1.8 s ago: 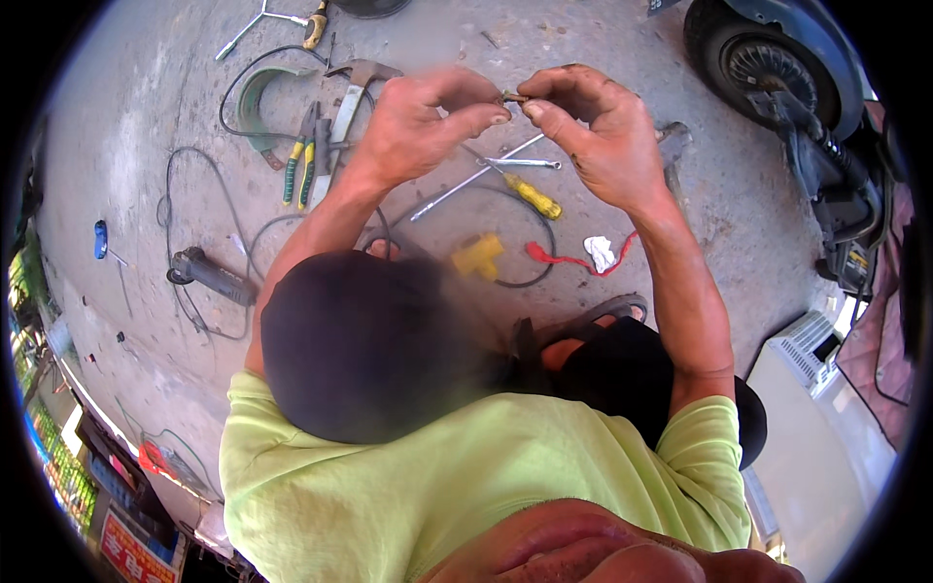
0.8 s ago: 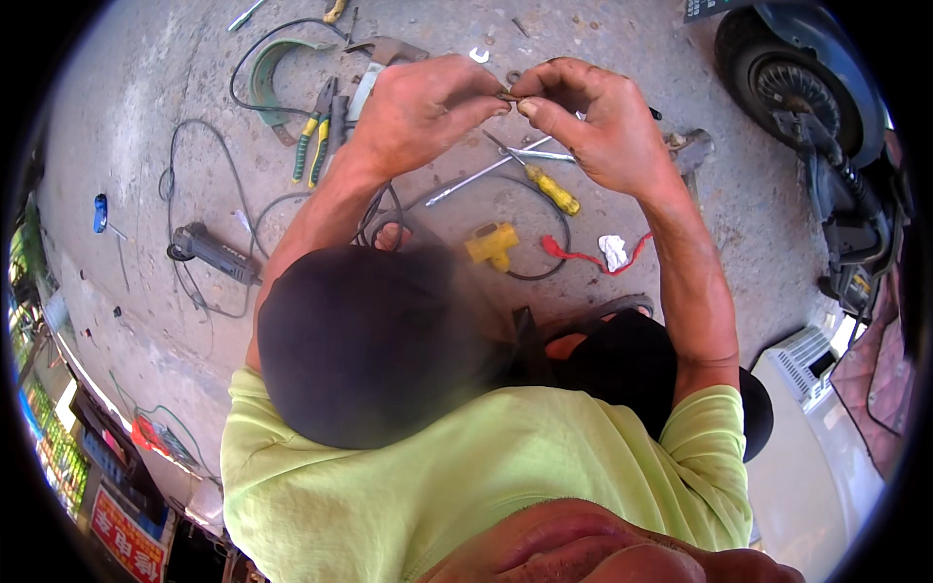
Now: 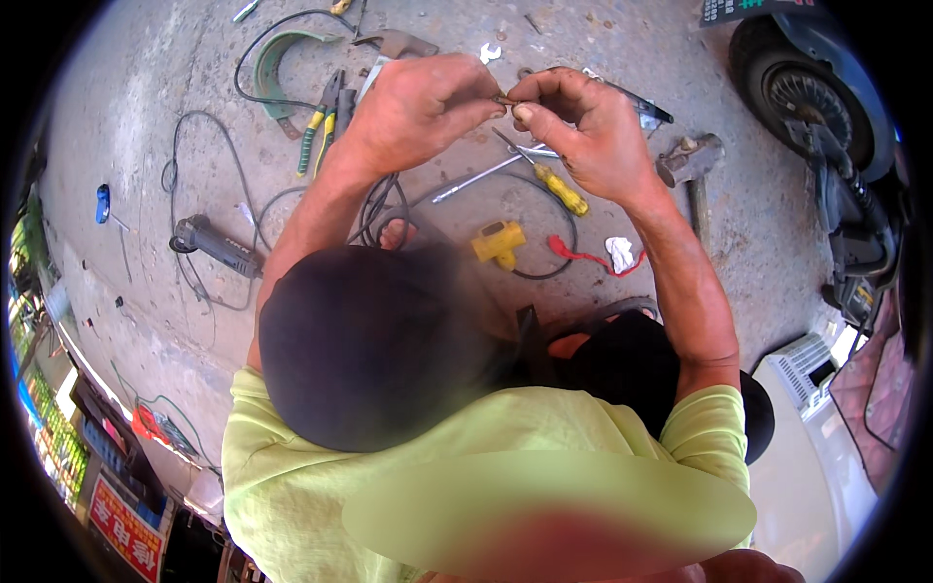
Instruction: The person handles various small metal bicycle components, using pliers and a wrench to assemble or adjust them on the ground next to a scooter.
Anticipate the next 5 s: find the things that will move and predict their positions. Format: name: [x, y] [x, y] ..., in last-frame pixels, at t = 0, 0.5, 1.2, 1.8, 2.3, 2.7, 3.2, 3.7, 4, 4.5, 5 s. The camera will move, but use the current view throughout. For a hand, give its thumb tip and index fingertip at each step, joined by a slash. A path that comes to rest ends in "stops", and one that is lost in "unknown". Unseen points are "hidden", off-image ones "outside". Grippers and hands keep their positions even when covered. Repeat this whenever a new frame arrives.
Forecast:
small metal bolt with nut: [506, 101] [503, 93] [503, 104] [497, 103] [498, 102] [495, 104] [498, 95] [491, 94] [454, 78] [450, 83] [336, 58]
left hand: [488, 109]/[485, 93] [486, 102]/[487, 90] [492, 113]/[489, 107] [483, 114]/[479, 97] [482, 112]/[479, 97] [480, 114]/[476, 97] [486, 103]/[487, 91] [470, 98]/[472, 88] [436, 85]/[437, 77] [434, 89]/[445, 90] [330, 67]/[335, 61]
right hand: [524, 112]/[519, 97] [521, 108]/[515, 90] [534, 110]/[515, 96] [511, 102]/[512, 91] [511, 99]/[507, 104] [509, 107]/[505, 123] [506, 95]/[516, 112] [512, 104]/[522, 121] [513, 172]/[517, 160] [576, 142]/[587, 141] [596, 127]/[599, 117]

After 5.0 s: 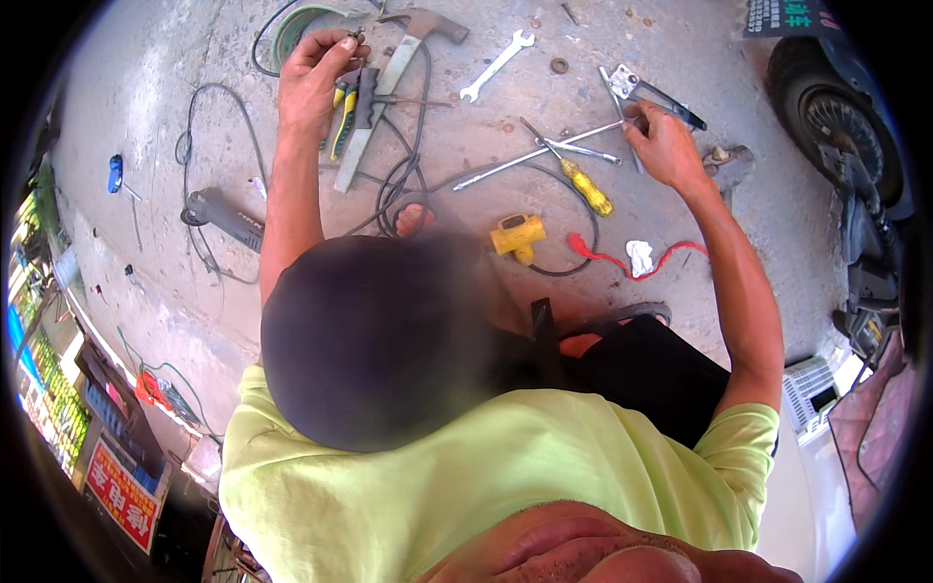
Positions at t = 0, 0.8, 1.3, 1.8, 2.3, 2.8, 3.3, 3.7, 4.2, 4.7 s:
green and yellow handled pliers: [344, 102] [351, 127] [359, 113] [505, 105] [503, 132] [505, 137] [515, 140] [533, 131] [534, 154] [668, 158]
silver offset ring wrench: [579, 149] [579, 149] [579, 149] [579, 149] [579, 149] [579, 149] [579, 149] [579, 149] [579, 149] [614, 163]
small metal bolt with nut: [359, 36] [363, 102] [367, 117] [481, 118] [464, 78] [467, 84] [478, 85] [496, 72] hidden hidden
left hand: [352, 45]/[357, 40] [355, 105]/[356, 105] [361, 125]/[360, 126] [460, 116]/[475, 110] [450, 90]/[452, 77] [460, 98]/[455, 88] [474, 98]/[466, 88] [486, 98]/[481, 86] [526, 98]/[543, 112] [570, 140]/[566, 138]
right hand: [627, 126]/[631, 116] [552, 137]/[555, 125] [543, 142]/[542, 128] [489, 145]/[475, 141] [500, 168]/[481, 137] [500, 168]/[494, 144] [508, 164]/[500, 139] [516, 160]/[508, 140] [522, 183]/[504, 172] [639, 182]/[626, 161]

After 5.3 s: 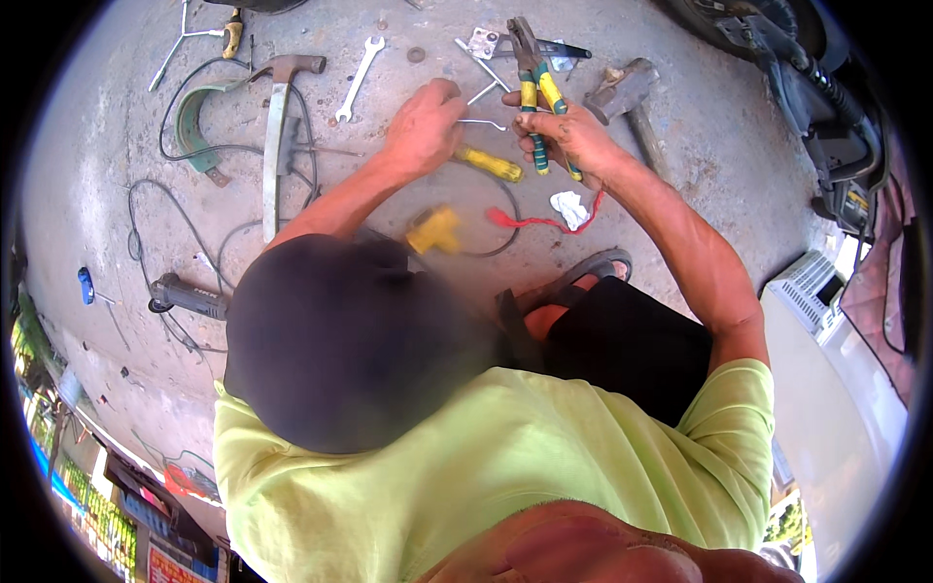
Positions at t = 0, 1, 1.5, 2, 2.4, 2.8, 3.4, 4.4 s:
green and yellow handled pliers: [538, 92] [486, 87] [483, 88] [481, 88] [476, 93] stops
silver offset ring wrench: [468, 121] [404, 75] [412, 87] [411, 88] [410, 86] [405, 86] [401, 83] [392, 83]
small metal bolt with nut: hidden [438, 34] [437, 38] [436, 40] [431, 39] [428, 40] [426, 42] [420, 44]
left hand: [459, 121]/[462, 107] [401, 75]/[419, 93] [407, 80]/[430, 98] [406, 80]/[428, 99] [407, 81]/[427, 96] [404, 83]/[424, 97] [400, 85]/[419, 97] [392, 90]/[407, 99]
right hand: [521, 120]/[506, 105] [469, 127]/[460, 104] [466, 125]/[459, 93] [463, 126]/[454, 96] [456, 133]/[445, 110] [454, 132]/[445, 107] [454, 132]/[448, 102] [453, 137]/[441, 114]

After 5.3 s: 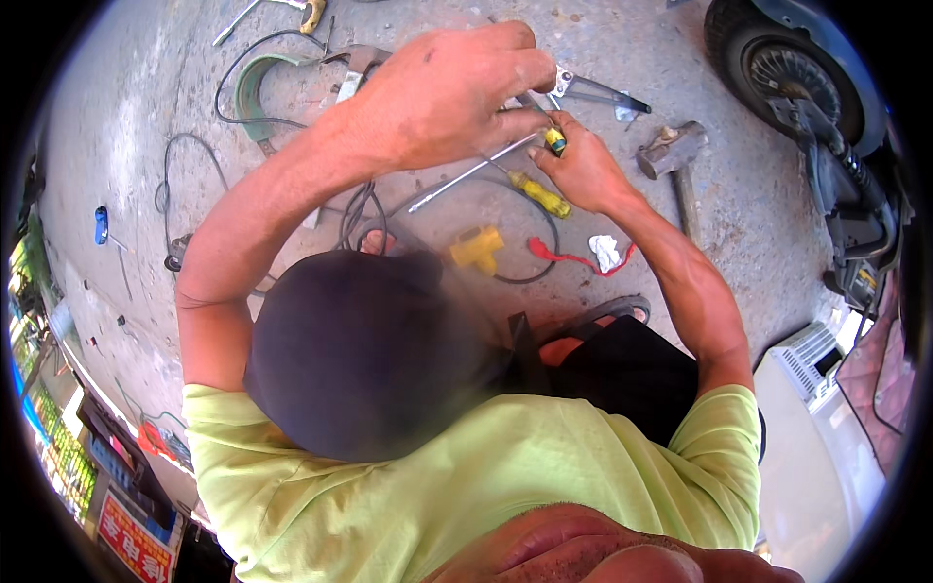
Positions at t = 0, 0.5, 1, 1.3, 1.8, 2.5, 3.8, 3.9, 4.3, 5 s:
green and yellow handled pliers: [551, 134] [567, 111] [567, 120] [563, 107] [559, 106] [553, 118] [543, 123] stops
silver offset ring wrench: [489, 78] [494, 66] [561, 81] [488, 59] [516, 105] [471, 53] [463, 38] [484, 74] [455, 38] [467, 33]
small metal bolt with nut: [522, 63] [529, 59] [526, 60] [523, 60] [518, 66] [511, 73] [499, 80] [498, 79] [495, 76] [504, 72]
left hand: [527, 120]/[532, 92] [493, 103]/[503, 83] [530, 102]/[555, 79] [488, 94]/[502, 70] [521, 159]/[541, 145] [486, 108]/[497, 80] [463, 56]/[469, 4] [478, 92]/[507, 60] [474, 81]/[483, 49] [468, 70]/[479, 18]
right hand: [536, 152]/[544, 121] [550, 138]/[545, 111] [551, 136]/[554, 114] [552, 138]/[547, 112] [549, 137]/[547, 113] [550, 147]/[544, 121] [549, 155]/[547, 125] stops

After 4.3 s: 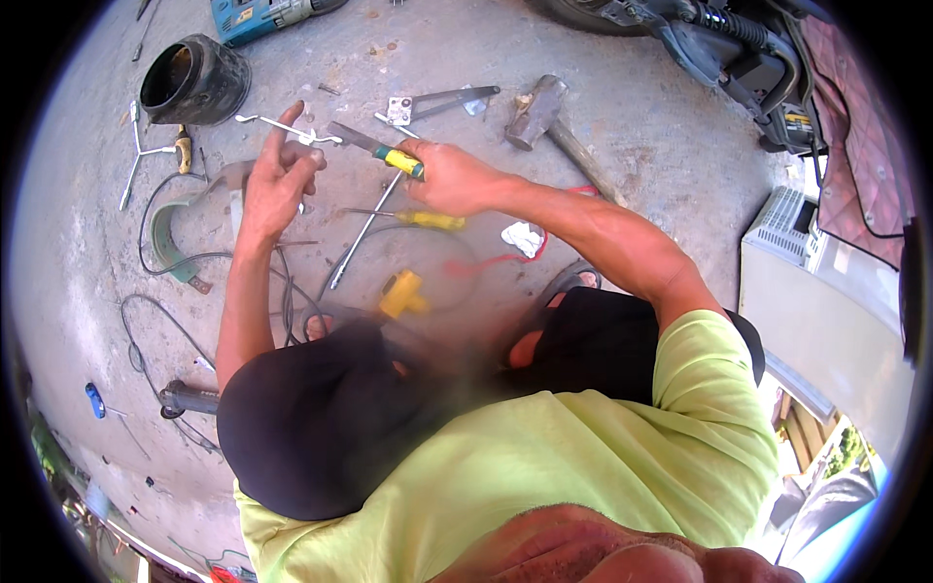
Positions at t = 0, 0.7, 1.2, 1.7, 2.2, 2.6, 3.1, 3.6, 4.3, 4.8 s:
green and yellow handled pliers: [392, 156] [399, 152] [402, 137] [403, 157] [399, 166] [407, 157] [404, 154] [410, 146] [393, 161] [392, 170]
silver offset ring wrench: [287, 130] [290, 122] [336, 132] [311, 136] [314, 135] [407, 200] [324, 144] [313, 161] [326, 145] [330, 149]
small metal bolt with nut: [338, 141] [347, 133] [350, 115] [353, 133] [355, 133] [356, 133] [358, 132] [364, 116] hidden hidden
left hand: [318, 158]/[316, 124] [304, 154]/[295, 103] [354, 185]/[354, 129] [291, 126]/[332, 121] [334, 144]/[332, 120] [389, 187]/[399, 165] [310, 133]/[337, 141] [324, 142]/[336, 145] [342, 144]/[333, 141] [342, 152]/[331, 144]
right hand: [412, 189]/[401, 154] [412, 184]/[403, 157] [408, 175]/[395, 152] [408, 188]/[394, 169] [406, 200]/[399, 180] [408, 189]/[407, 162] [404, 183]/[397, 155] [404, 183]/[396, 157] [397, 197]/[393, 167] [393, 209]/[398, 174]

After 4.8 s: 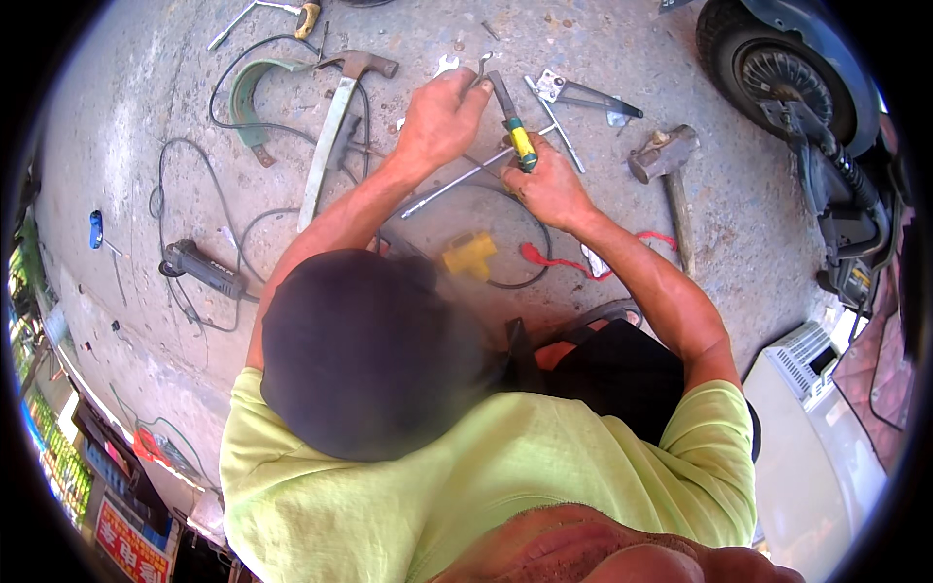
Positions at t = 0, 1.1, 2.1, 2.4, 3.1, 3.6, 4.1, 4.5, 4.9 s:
green and yellow handled pliers: [518, 134] [512, 138] [515, 137] [512, 138] [512, 140] [513, 141] [511, 144] stops
silver offset ring wrench: [472, 85] [471, 95] [473, 92] [469, 90] [469, 91] [470, 94] [467, 102] stops
left hand: [485, 94]/[475, 80] [485, 99]/[474, 86] [486, 102]/[476, 91] [483, 100]/[472, 89] [484, 96]/[473, 89] [484, 100]/[472, 96] [480, 103]/[470, 100] stops
right hand: [504, 171]/[518, 141] [502, 175]/[516, 146] [501, 175]/[517, 146] [502, 177]/[516, 148] [501, 177]/[515, 149] [502, 178]/[517, 150] [501, 181]/[513, 156] [499, 185]/[513, 163] [498, 188]/[512, 165]

